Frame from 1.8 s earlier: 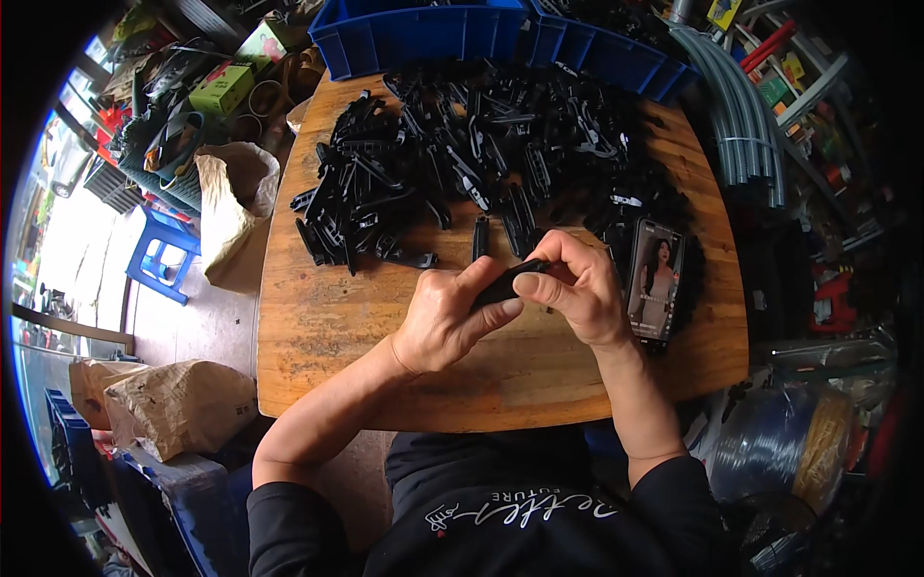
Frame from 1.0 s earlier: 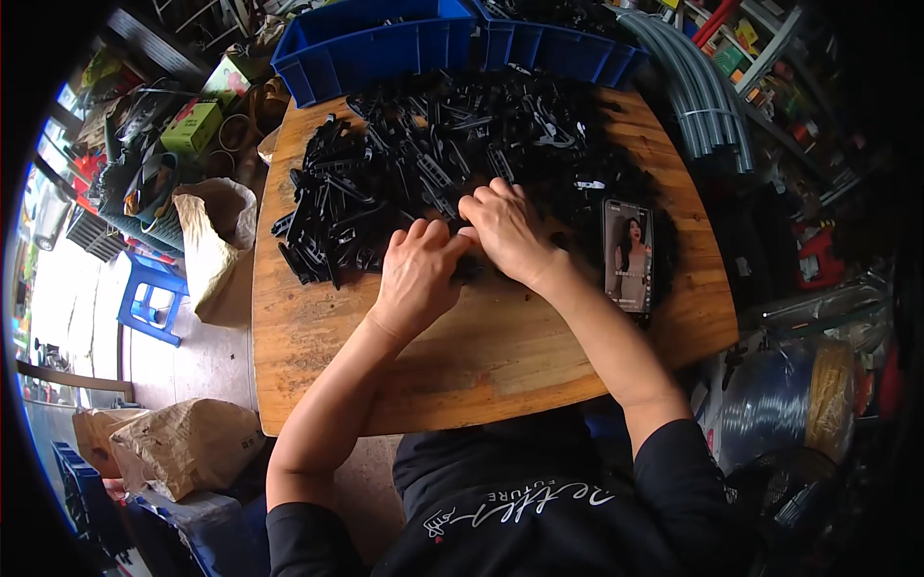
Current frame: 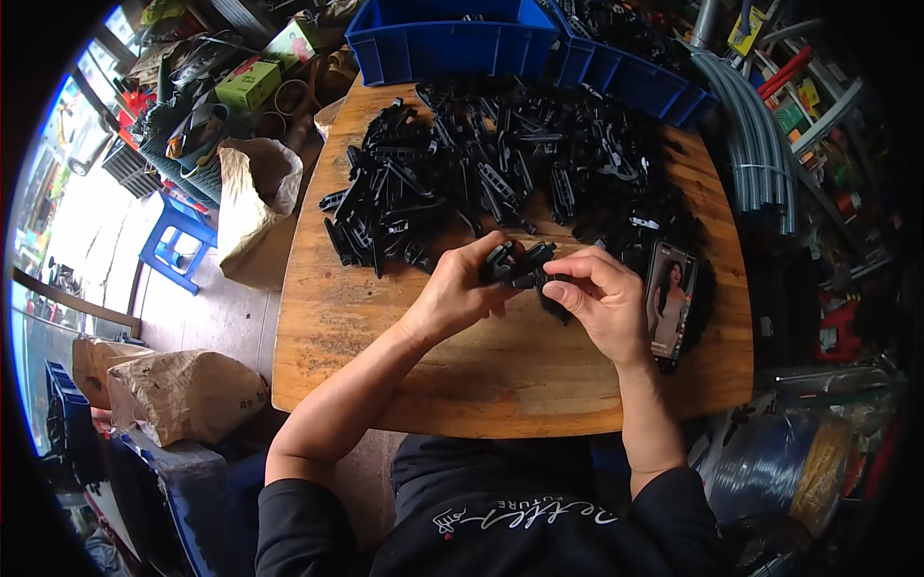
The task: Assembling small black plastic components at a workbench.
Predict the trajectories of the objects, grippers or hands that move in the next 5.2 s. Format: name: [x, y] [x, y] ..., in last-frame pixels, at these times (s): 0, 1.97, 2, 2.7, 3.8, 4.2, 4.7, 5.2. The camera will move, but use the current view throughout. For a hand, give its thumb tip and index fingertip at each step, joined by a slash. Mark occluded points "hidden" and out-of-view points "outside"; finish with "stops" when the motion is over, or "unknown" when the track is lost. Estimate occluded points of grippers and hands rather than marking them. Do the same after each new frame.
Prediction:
bunch of black plastic clips: [505, 264] [472, 255] [480, 266] [488, 246] [523, 277] [524, 281] [517, 272] hidden
left hand: [520, 293]/[525, 261] [492, 285]/[493, 265] [494, 293]/[495, 278] [503, 272]/[509, 260] [527, 298]/[521, 269] [527, 309]/[523, 283] [521, 300]/[517, 266] outside
right hand: [549, 290]/[550, 269] [522, 305]/[517, 296] [519, 310]/[515, 300] [584, 265]/[591, 240] [539, 296]/[553, 255] [535, 301]/[559, 267] [534, 297]/[558, 268] [538, 321]/[548, 300]

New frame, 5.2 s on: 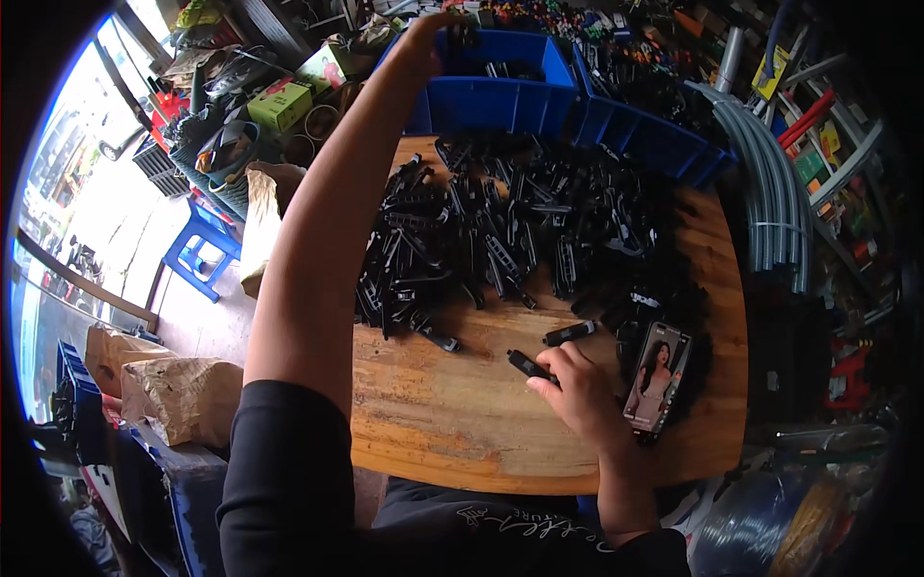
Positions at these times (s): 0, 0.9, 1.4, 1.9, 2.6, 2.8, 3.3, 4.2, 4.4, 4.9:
bunch of black plastic clips: [531, 368] [535, 337] [538, 347] [553, 334] [558, 347] [556, 355] [515, 274] [479, 286] [483, 286] [503, 305]
small black plastic lever: [570, 333] [586, 356] [583, 370] [558, 354] hidden hidden hidden hidden hidden hidden
left hand: [492, 53]/[493, 45] [526, 303]/[529, 292] [512, 336]/[537, 318] [536, 347]/[539, 337] [558, 373]/[529, 358] [556, 376]/[528, 364] [521, 299]/[537, 289] [507, 278]/[497, 326] [511, 281]/[511, 316] [516, 314]/[515, 290]
right hand: [543, 381]/[555, 363] [588, 324]/[595, 310] [559, 352]/[566, 336] [566, 358]/[568, 339] [561, 359]/[569, 332] [560, 359]/[570, 347] [569, 275]/[586, 253] [602, 317]/[606, 310] [564, 328]/[565, 310] [556, 312]/[553, 302]

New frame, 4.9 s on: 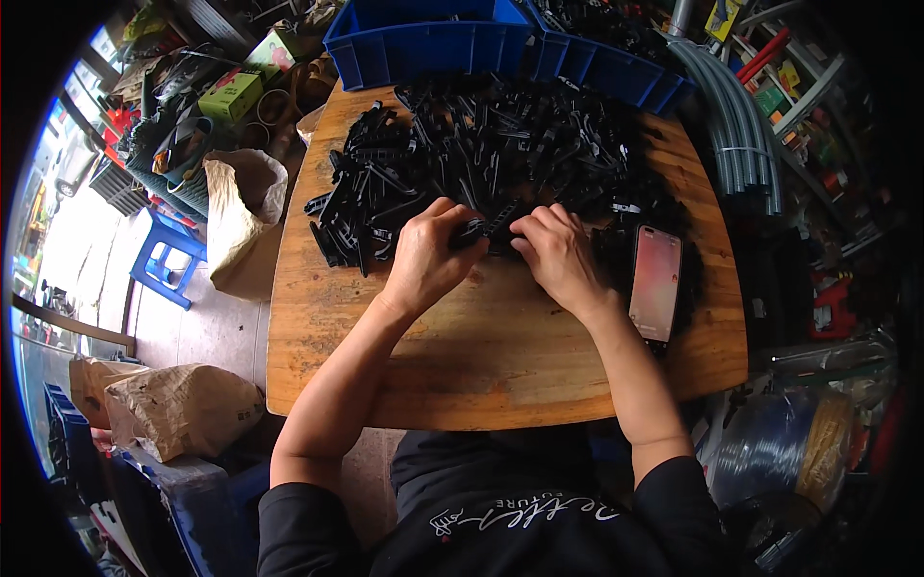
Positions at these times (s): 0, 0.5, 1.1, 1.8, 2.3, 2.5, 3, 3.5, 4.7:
bunch of black plastic clips: [468, 234] [468, 220] [500, 247] [523, 257] [530, 264] [517, 265] [489, 240] [486, 266] [511, 253]
left hand: [484, 242]/[478, 218] [490, 246]/[484, 206] [513, 271]/[511, 248] [534, 292]/[515, 265] [546, 297]/[525, 279] [529, 294]/[517, 260] [513, 272]/[506, 242] [514, 275]/[517, 271] [525, 274]/[515, 247]
right hand: [525, 236]/[520, 225] [517, 253]/[522, 233] [544, 256]/[552, 239] [540, 268]/[540, 226] [540, 272]/[549, 239] [525, 276]/[539, 240] [559, 258]/[574, 241] [542, 276]/[535, 260] [547, 260]/[554, 242]

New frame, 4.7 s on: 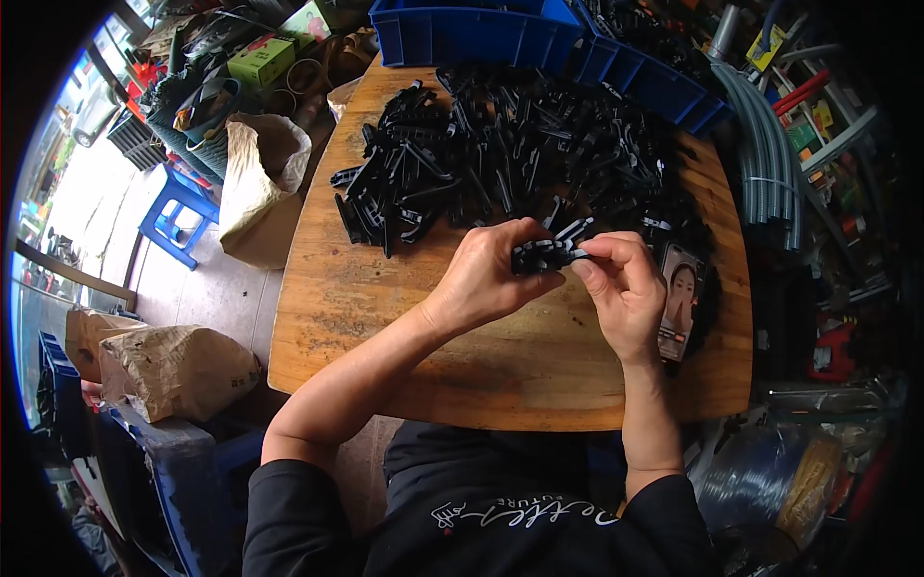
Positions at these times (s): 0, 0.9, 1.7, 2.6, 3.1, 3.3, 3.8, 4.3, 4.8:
bunch of black plastic clips: hidden hidden hidden [558, 261] [566, 268] [568, 274] [518, 203] [518, 268] [522, 232]
small black plastic lever: hidden hidden hidden [564, 209] [564, 209] [564, 209] [564, 209] [569, 210] [586, 252]
left hand: [553, 276]/[546, 247] [546, 299]/[545, 276] [551, 65]/[544, 55] [543, 293]/[545, 272] [565, 298]/[531, 277] [565, 302]/[534, 282] [515, 223]/[513, 237] [485, 264]/[506, 245] [515, 249]/[525, 225]
right hand: [578, 265]/[588, 248] [549, 294]/[565, 275] [587, 280]/[591, 261] [576, 281]/[580, 258] [573, 272]/[591, 233] [570, 285]/[576, 265] [567, 256]/[566, 231] [561, 210]/[566, 196] [612, 251]/[608, 236]

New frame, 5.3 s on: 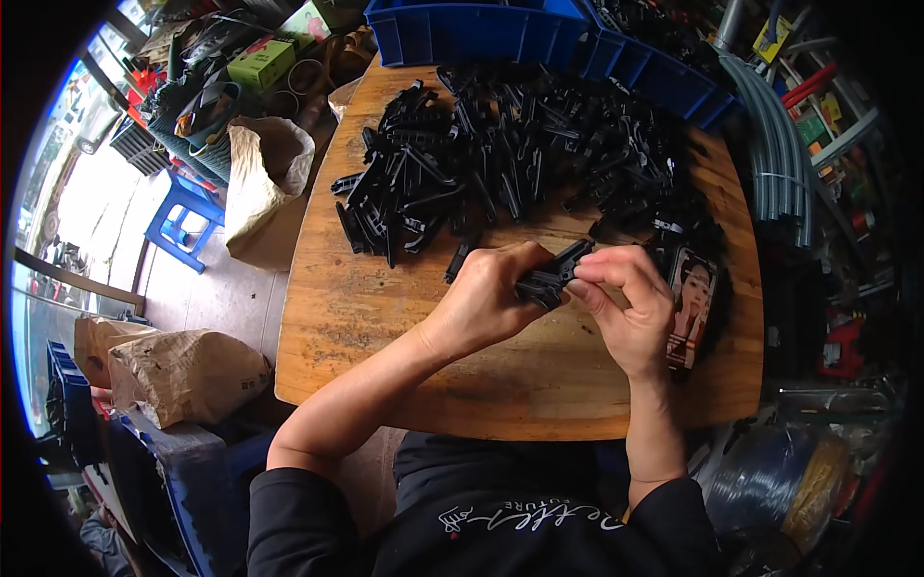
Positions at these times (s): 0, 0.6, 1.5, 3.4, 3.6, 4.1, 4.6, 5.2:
bunch of black plastic clips: hidden hidden [500, 221] [566, 291] [567, 296] [480, 219] [504, 236] [542, 280]
left hand: [558, 298]/[551, 269] [563, 312]/[556, 284] [512, 252]/[509, 223] [562, 320]/[533, 298] [564, 322]/[533, 307] [506, 233]/[505, 214] [525, 267]/[524, 259] [562, 306]/[545, 277]
right hand: [571, 288]/[585, 273] [572, 301]/[588, 280] [600, 213]/[594, 187] [568, 310]/[571, 270] [570, 307]/[577, 283] [534, 164]/[550, 149] [604, 228]/[611, 209] [571, 289]/[581, 265]

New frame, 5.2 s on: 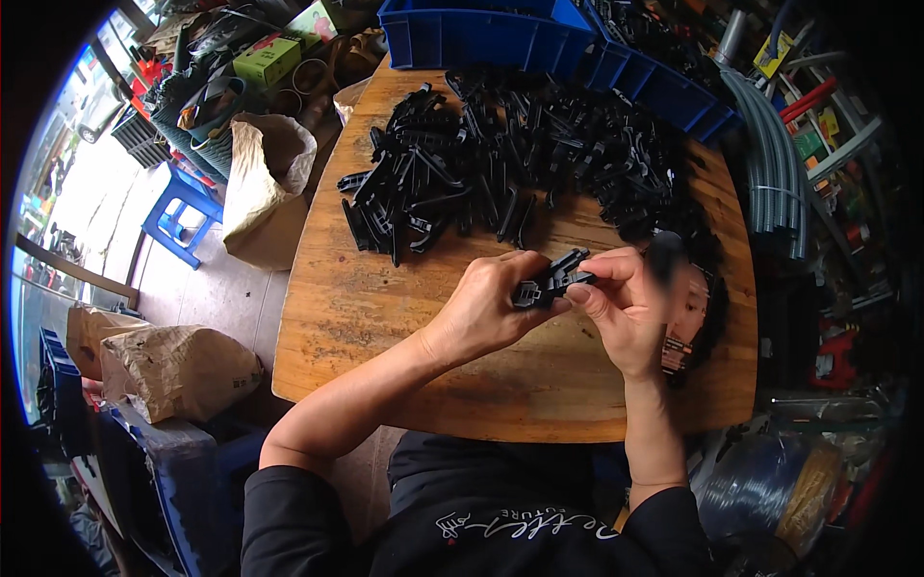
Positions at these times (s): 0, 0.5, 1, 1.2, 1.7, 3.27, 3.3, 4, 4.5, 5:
bunch of black plastic clips: [546, 283] [548, 283] [557, 301] [550, 296] [538, 282] [476, 219] [483, 227] [503, 238] [532, 268] [541, 278]
small black plastic lever: hidden hidden hidden hidden hidden hidden hidden [583, 257] [573, 277] [580, 282]
left hand: [565, 308]/[548, 280] [571, 308]/[552, 281] [569, 328]/[557, 307] [561, 318]/[549, 294] [548, 301]/[546, 262] [497, 243]/[498, 215] [497, 247]/[501, 217] [514, 264]/[517, 260] [542, 300]/[546, 274] [549, 313]/[544, 285]
right hand: [574, 291]/[585, 269] [567, 299]/[584, 267] [567, 305]/[584, 274] [556, 308]/[577, 270] [561, 301]/[577, 258] [547, 245]/[548, 235] [543, 251]/[545, 241] [596, 263]/[596, 247] [579, 287]/[582, 268] [579, 292]/[582, 271]

